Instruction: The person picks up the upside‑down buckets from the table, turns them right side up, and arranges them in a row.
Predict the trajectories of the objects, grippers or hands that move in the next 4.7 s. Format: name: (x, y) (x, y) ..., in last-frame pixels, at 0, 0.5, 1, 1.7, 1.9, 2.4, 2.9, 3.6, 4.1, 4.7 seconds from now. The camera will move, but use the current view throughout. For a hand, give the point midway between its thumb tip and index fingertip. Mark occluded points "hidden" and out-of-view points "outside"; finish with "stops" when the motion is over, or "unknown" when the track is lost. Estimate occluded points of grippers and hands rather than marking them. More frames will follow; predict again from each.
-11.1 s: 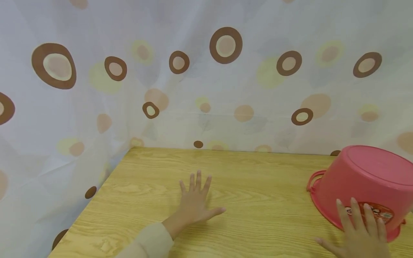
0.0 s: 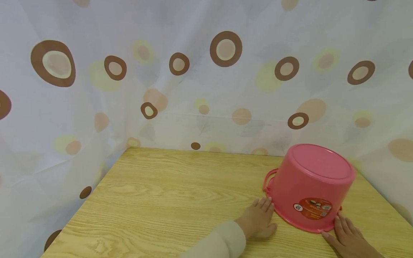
pink plastic bucket: (312, 188) (307, 187) (302, 186) (293, 184) (290, 183) (285, 182) (280, 181) (279, 180) stops
right hand: (329, 217) (324, 217) (319, 216) (312, 213) (309, 212) (303, 210) (299, 210) (300, 208) (299, 209) (296, 209)

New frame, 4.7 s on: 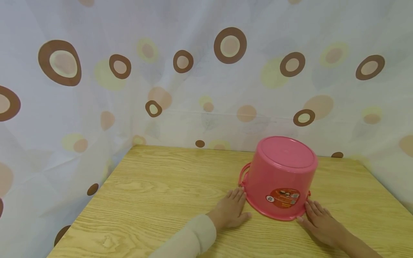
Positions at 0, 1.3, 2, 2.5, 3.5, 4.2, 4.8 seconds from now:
pink plastic bucket: (281, 178) (272, 177) (271, 177) (269, 177) (266, 176) (262, 176) (258, 176)
right hand: (302, 207) (294, 206) (292, 206) unknown

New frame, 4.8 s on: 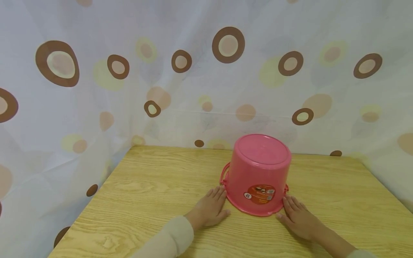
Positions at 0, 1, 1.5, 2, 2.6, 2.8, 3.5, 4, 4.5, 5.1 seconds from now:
pink plastic bucket: (257, 175) (253, 174) (250, 175) (250, 175) (249, 175) (249, 174) (249, 175) (246, 175) (243, 174) (239, 173)

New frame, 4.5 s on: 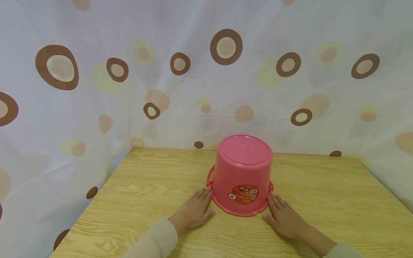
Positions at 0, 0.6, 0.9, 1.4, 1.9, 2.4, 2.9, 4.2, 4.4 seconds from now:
left hand: (218, 197) (214, 198) (213, 198) (213, 197) (213, 193) (214, 189) (217, 189) (218, 189) unknown
right hand: (267, 202) (263, 201) (262, 201) (263, 200) (265, 195) (266, 193) (262, 192) unknown

